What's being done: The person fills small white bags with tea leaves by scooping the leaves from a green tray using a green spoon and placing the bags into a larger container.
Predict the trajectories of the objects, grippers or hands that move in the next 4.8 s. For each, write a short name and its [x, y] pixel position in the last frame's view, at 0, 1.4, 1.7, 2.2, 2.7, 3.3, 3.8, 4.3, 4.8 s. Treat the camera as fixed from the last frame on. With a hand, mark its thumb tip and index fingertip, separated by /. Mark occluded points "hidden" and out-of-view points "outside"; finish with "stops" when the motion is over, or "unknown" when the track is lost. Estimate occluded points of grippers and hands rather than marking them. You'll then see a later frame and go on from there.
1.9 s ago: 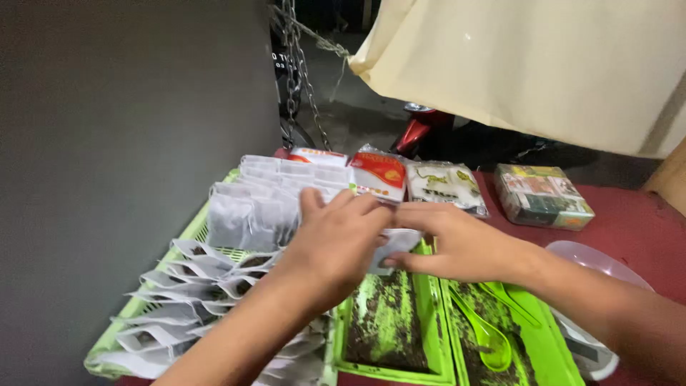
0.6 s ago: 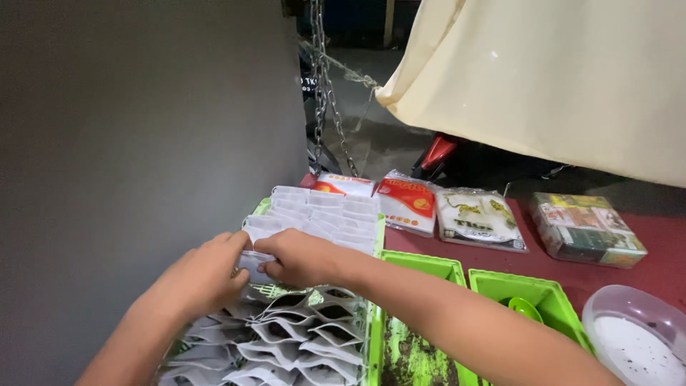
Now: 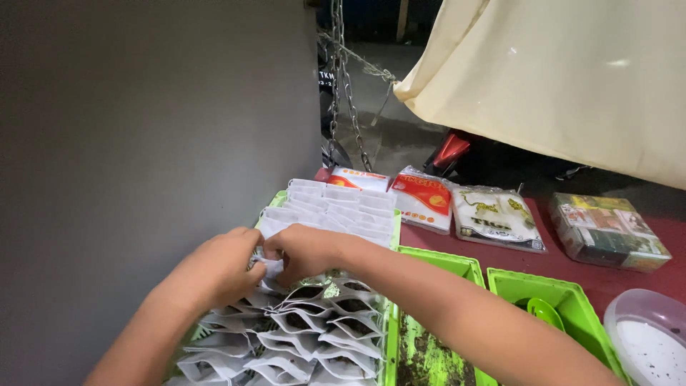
white drawstring tea bag: hidden hidden hidden outside outside outside outside outside [648, 326]
left hand: [260, 265]/[257, 250] outside/[607, 381] outside outside outside outside outside outside [629, 328]/[609, 321]
right hand: [278, 282]/[277, 264] outside outside outside outside outside outside outside [670, 317]/[685, 322]

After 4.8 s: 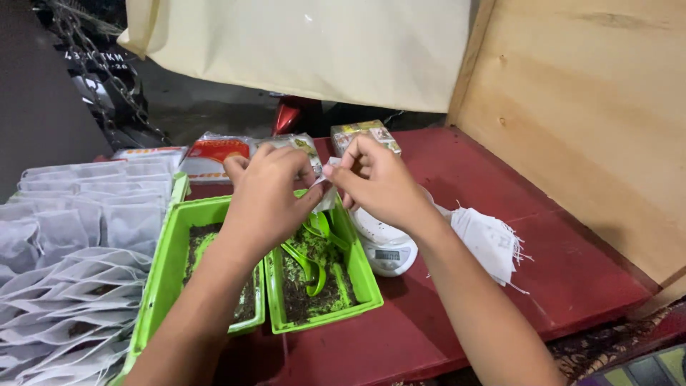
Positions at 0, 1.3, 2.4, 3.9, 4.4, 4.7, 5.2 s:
white drawstring tea bag: [326, 184] [308, 211] [295, 221] [295, 227] [256, 221] [249, 216] [279, 213]
green plastic spoon: [309, 269] [309, 269] [309, 269] [309, 269] [309, 269] [297, 277] [299, 241]
left hand: [321, 192]/[305, 191] [306, 195]/[295, 203] [293, 250]/[295, 205] [272, 249]/[279, 215] [234, 248]/[240, 210] [233, 244]/[239, 204] [268, 235]/[262, 201]
right hand: [330, 171]/[343, 173] [326, 198]/[312, 200] [298, 219]/[296, 211] [302, 227]/[296, 227] [290, 268]/[288, 244] [293, 264]/[275, 215] [320, 222]/[326, 227]

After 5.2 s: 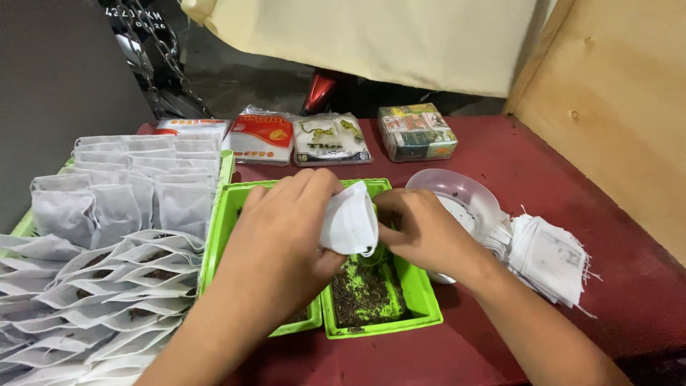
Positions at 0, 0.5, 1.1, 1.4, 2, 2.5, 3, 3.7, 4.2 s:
white drawstring tea bag: [348, 221] [357, 214] [345, 208] [349, 210] [359, 212] [355, 213] [357, 214] [341, 205] [343, 205]
green plastic spoon: [371, 255] [370, 256] [357, 251] [368, 255] [386, 261] [397, 269] [394, 278] [366, 305] [359, 290]
left hand: [334, 243]/[332, 207] [352, 233]/[346, 201] [344, 228]/[336, 201] [348, 228]/[339, 202] [352, 240]/[347, 207] [357, 237]/[347, 207] [358, 239]/[348, 208] [347, 231]/[332, 197] [346, 236]/[332, 197]
right hand: [382, 226]/[387, 233] [381, 233]/[374, 220] [353, 233]/[364, 230] [371, 249]/[372, 257] [395, 270]/[391, 264] [407, 282]/[400, 266] [395, 277]/[412, 285] [343, 243]/[325, 237] [350, 244]/[357, 256]

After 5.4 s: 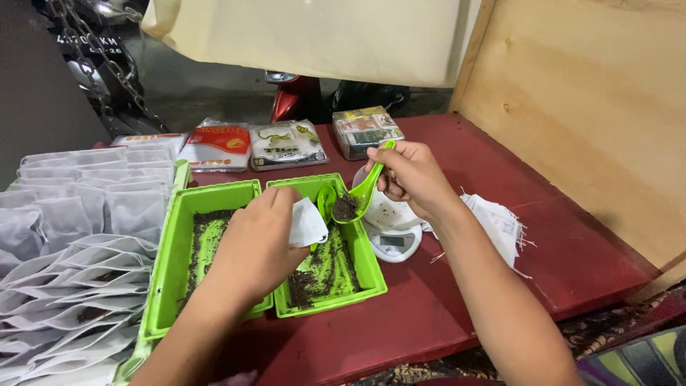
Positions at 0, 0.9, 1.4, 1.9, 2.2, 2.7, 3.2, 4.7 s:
white drawstring tea bag: [305, 224] [298, 209] [284, 200] [271, 191] [273, 191] [272, 189] [272, 189] [293, 206]
green plastic spoon: [361, 192] [331, 193] [348, 168] [320, 259] [329, 246] [343, 262] [314, 263] [328, 168]
left hand: [299, 249]/[295, 205] [308, 224]/[289, 197] [301, 213]/[282, 192] [297, 198]/[278, 184] [297, 200]/[281, 185] [293, 199]/[280, 183] [294, 200]/[277, 185] [315, 225]/[295, 196]
right hand: [371, 150]/[371, 162] [327, 196]/[320, 186] [373, 151]/[368, 149] [334, 247]/[332, 254] [340, 234]/[333, 234] [335, 229]/[357, 237] [308, 224]/[309, 239] [356, 168]/[346, 156]

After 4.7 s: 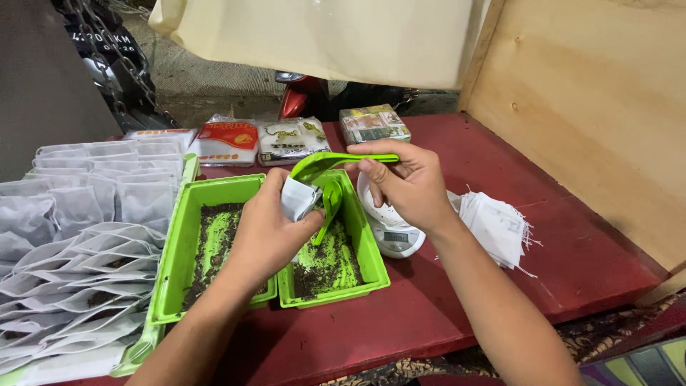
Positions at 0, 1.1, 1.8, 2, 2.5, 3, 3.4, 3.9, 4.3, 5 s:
white drawstring tea bag: [299, 198] [280, 185] [279, 184] [279, 184] [284, 186] [305, 208] [304, 206] [297, 197] [261, 181] [219, 184]
green plastic spoon: [334, 161] [327, 265] [328, 265] [326, 263] [330, 242] [360, 177] [344, 171] [352, 149] [337, 167] hidden
left hand: [320, 217]/[301, 189] [301, 202]/[285, 173] [300, 198]/[282, 172] [301, 199]/[283, 173] [303, 204]/[290, 175] [315, 228]/[305, 192] [320, 226]/[309, 192] [315, 216]/[309, 182] [287, 194]/[269, 167] [230, 203]/[229, 163]
right hand: [362, 161]/[352, 149] [344, 251]/[329, 247] [348, 253]/[332, 251] [341, 243]/[328, 246] [347, 212]/[337, 219] [389, 155]/[378, 153] [371, 162]/[360, 158] [392, 142]/[377, 136] [369, 157]/[360, 153] [265, 205]/[267, 207]

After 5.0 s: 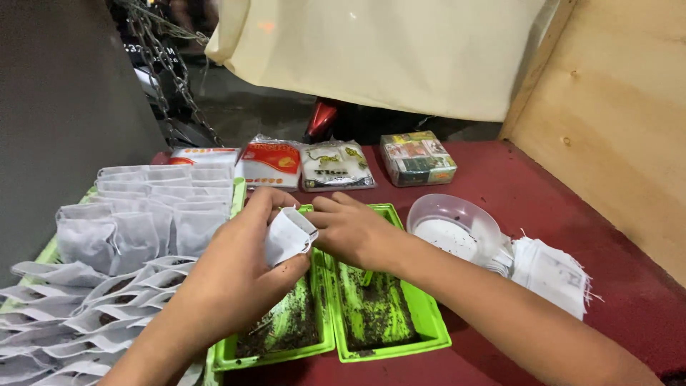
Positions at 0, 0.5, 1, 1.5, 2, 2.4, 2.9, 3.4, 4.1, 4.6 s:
white drawstring tea bag: [287, 237] [275, 234] [262, 233] [261, 235] [255, 237] [259, 236] [257, 237] [259, 236] [265, 238] [263, 242]
green plastic spoon: hidden hidden [293, 256] [292, 272] [291, 289] [289, 304] [280, 306] [270, 308] [280, 330] [289, 278]
left hand: [298, 258]/[297, 214] [284, 254]/[283, 211] [274, 256]/[271, 213] [269, 258]/[268, 216] [264, 261]/[263, 217] [265, 259]/[265, 214] [267, 258]/[266, 217] [270, 254]/[272, 216] [272, 259]/[273, 220] [273, 261]/[272, 224]
right hand: [317, 245]/[320, 247] [331, 255]/[320, 256] [306, 281]/[328, 296] [290, 255]/[282, 253] [279, 260]/[280, 260] [282, 315]/[299, 322] [315, 251]/[306, 252] [284, 333]/[279, 321] [314, 348]/[287, 339] [313, 296]/[294, 287]

